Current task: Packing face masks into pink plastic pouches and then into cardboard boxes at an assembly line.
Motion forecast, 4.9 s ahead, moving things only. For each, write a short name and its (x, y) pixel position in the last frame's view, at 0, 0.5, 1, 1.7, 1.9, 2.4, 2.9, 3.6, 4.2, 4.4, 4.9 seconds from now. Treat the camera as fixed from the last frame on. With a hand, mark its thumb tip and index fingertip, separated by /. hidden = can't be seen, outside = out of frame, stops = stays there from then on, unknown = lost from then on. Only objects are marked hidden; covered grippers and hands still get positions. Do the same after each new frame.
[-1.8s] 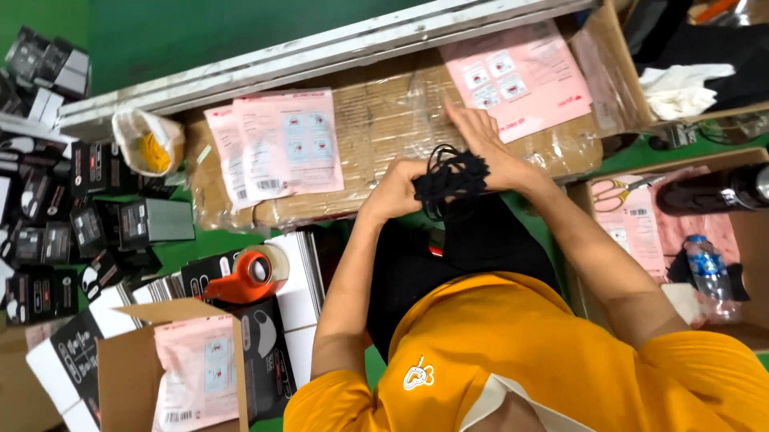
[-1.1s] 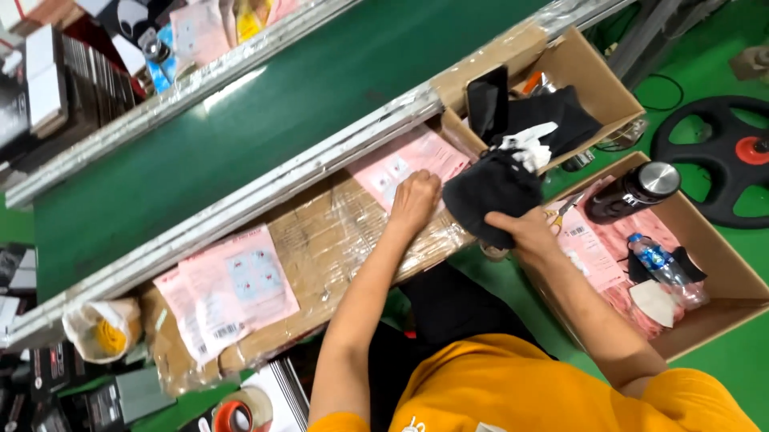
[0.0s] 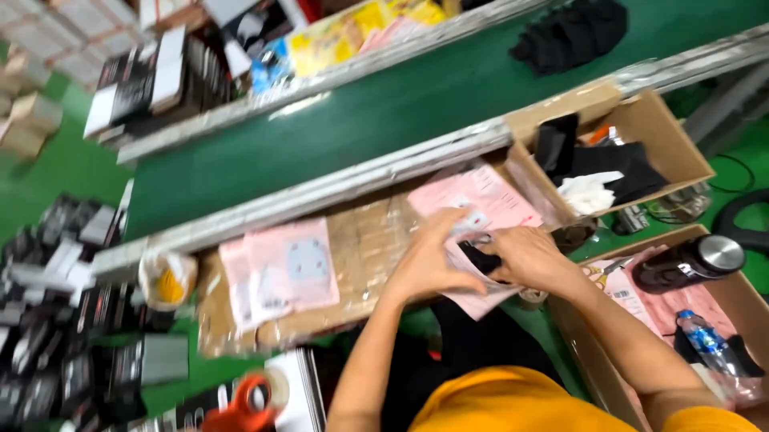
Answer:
pink plastic pouch: (483, 270) (439, 284) (435, 276) (382, 284) (332, 269) (292, 260) stops
left hand: (481, 282)/(467, 206) (432, 265)/(427, 252) (433, 265)/(430, 253) (348, 258)/(354, 254) (296, 230)/(301, 239) (306, 164)/(289, 143) (372, 122)/(336, 96) (375, 128)/(341, 105) (368, 124)/(340, 102) (364, 124)/(337, 108) (373, 122)/(344, 104)
right hand: (497, 278)/(488, 254) (456, 269)/(436, 244) (445, 263)/(445, 256) (408, 257)/(419, 254) (359, 241)/(358, 209) (406, 230)/(399, 224) (453, 194)/(448, 184) (450, 204)/(462, 171) (447, 206)/(459, 171) (453, 201)/(461, 176) (471, 170)/(464, 163)

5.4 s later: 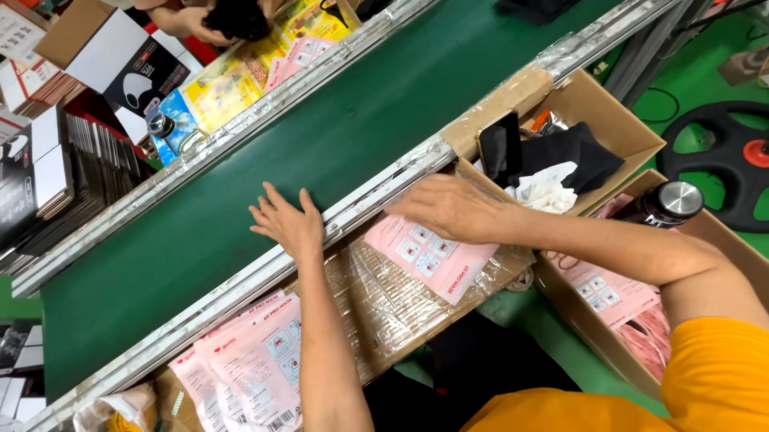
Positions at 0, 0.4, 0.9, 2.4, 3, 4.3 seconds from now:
stack of black face masks: (537, 8) (537, 8) (381, 112) (352, 422) (345, 415) (342, 423)
left hand: (304, 192)/(263, 185) (301, 194)/(258, 186) (292, 186)/(248, 178) (405, 369)/(322, 341) (378, 341)/(314, 325) (386, 348)/(357, 335)
right hand: (418, 219)/(396, 213) (381, 127)/(349, 39) (402, 105)/(384, 82) (406, 337)/(366, 296) (394, 331)/(382, 306) (388, 351)/(366, 294)

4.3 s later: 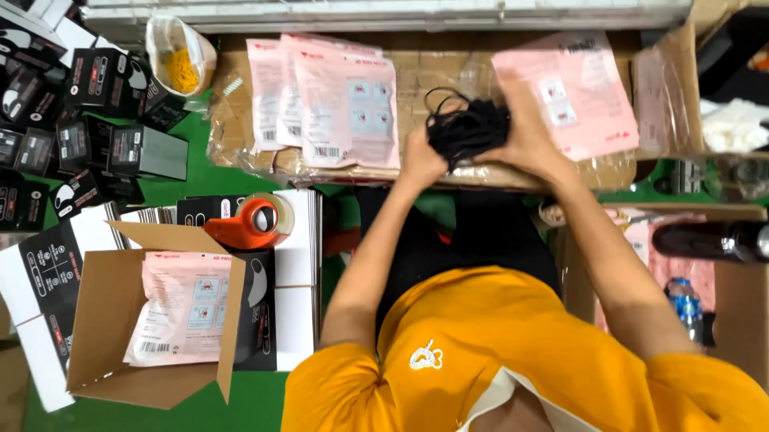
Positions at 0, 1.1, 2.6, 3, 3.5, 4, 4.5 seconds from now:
stack of black face masks: (469, 128) (676, 133) hidden hidden hidden hidden hidden
stack of black face masks: hidden hidden hidden hidden outside outside (496, 106)
pink plastic pouch: (567, 96) (593, 93) (510, 152) (432, 96) (356, 98) stops
left hand: (466, 143)/(452, 110) (618, 127)/(615, 126) (514, 138)/(507, 132) (385, 55)/(391, 80) (412, 94)/(398, 66) (466, 62)/(439, 7) (479, 139)/(457, 52)
right hand: (471, 145)/(502, 71) (645, 141)/(653, 128) (525, 133)/(544, 140) (440, 146)/(488, 52) outside outside (511, 156)/(525, 35)

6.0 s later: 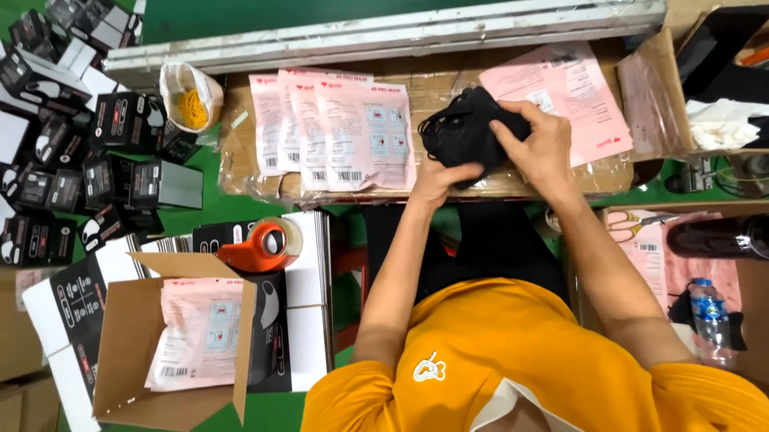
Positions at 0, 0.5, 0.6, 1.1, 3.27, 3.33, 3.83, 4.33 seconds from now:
stack of black face masks: (471, 136) (493, 169) (516, 173) (735, 182) hidden hidden hidden hidden
pink plastic pouch: (365, 136) (365, 136) (365, 136) (365, 136) (365, 136) (365, 136) (365, 136) (352, 112)
pink plastic pouch: (562, 102) (562, 102) (562, 102) (560, 114) (501, 191) (503, 184) (410, 144) (391, 141)
left hand: (464, 172)/(467, 133) (478, 186)/(487, 163) (505, 185)/(514, 160) (585, 157)/(589, 153) (519, 138)/(512, 145) (507, 141)/(509, 149) (373, 124)/(303, 133) (388, 171)/(342, 140)
right hand: (497, 123)/(509, 100) (482, 165)/(505, 100) (508, 172)/(516, 125) (687, 194)/(728, 161) unknown

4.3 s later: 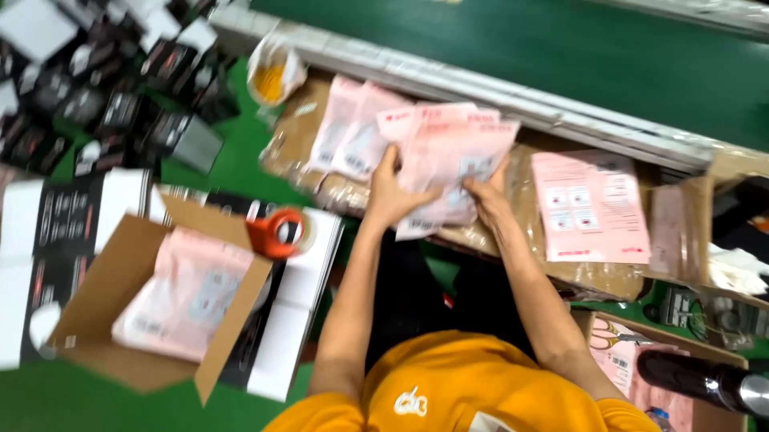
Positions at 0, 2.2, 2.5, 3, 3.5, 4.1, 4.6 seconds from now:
pink plastic pouch: (394, 125) (156, 375) (139, 376) hidden hidden hidden hidden
pink plastic pouch: (430, 130) (178, 358) (155, 365) hidden hidden hidden hidden
pink plastic pouch: (454, 168) (199, 320) (148, 353) (129, 314) (129, 314) hidden hidden
pair of filled pink pouches: (354, 127) (354, 127) (354, 127) (354, 127) (388, 160) (199, 300) (185, 333)
black printed cardboard box: (166, 294) (166, 294) (166, 294) (166, 294) (166, 294) (166, 294) (213, 324)
left hand: (440, 192)/(409, 149) outside outside (239, 255)/(198, 232) (396, 172)/(358, 147) outside (141, 413)/(106, 363)
right hand: (467, 179)/(514, 144) (212, 307)/(213, 299) (199, 340)/(165, 305) (231, 280)/(209, 262) (403, 184)/(427, 162) (239, 282)/(201, 246) (220, 349)/(172, 326)

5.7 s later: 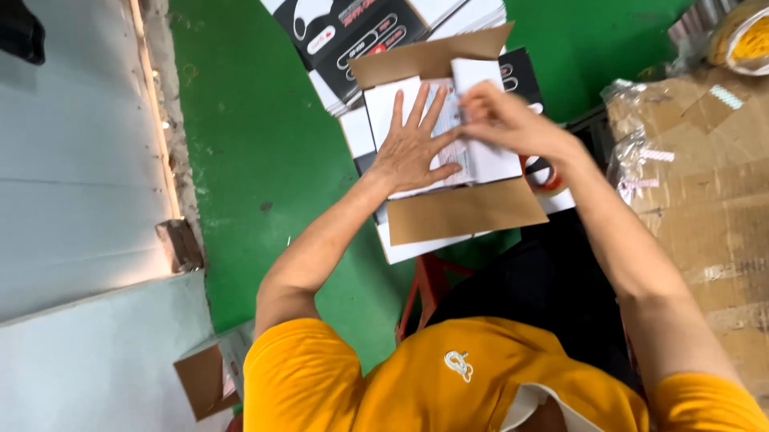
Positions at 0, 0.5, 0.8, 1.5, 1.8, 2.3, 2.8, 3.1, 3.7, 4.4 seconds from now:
black printed cardboard box: (442, 134) (447, 132) (443, 130) (439, 131) (436, 138) (443, 130) (446, 140) (450, 161) stops
orange tape dispenser: (544, 174) (544, 174) (544, 174) (544, 174) (544, 174) (537, 149) (583, 134) (491, 145) (490, 153) (489, 156)
left hand: (458, 171)/(460, 129) (460, 186)/(418, 81) (427, 182)/(383, 110) (419, 153)/(388, 124) (409, 140)/(359, 116) (402, 122)/(385, 98) (437, 103)/(440, 76) (455, 112)/(466, 81) (452, 71)/(450, 102) (435, 84)/(423, 80)
right hand: (464, 132)/(460, 102) (455, 149)/(421, 121) (446, 147)/(424, 130) (452, 112)/(454, 62) (449, 164)/(446, 125) (512, 178)/(529, 152) (602, 179)/(595, 151) (526, 184)/(520, 160) (509, 196)/(507, 170) (500, 173)/(497, 162)

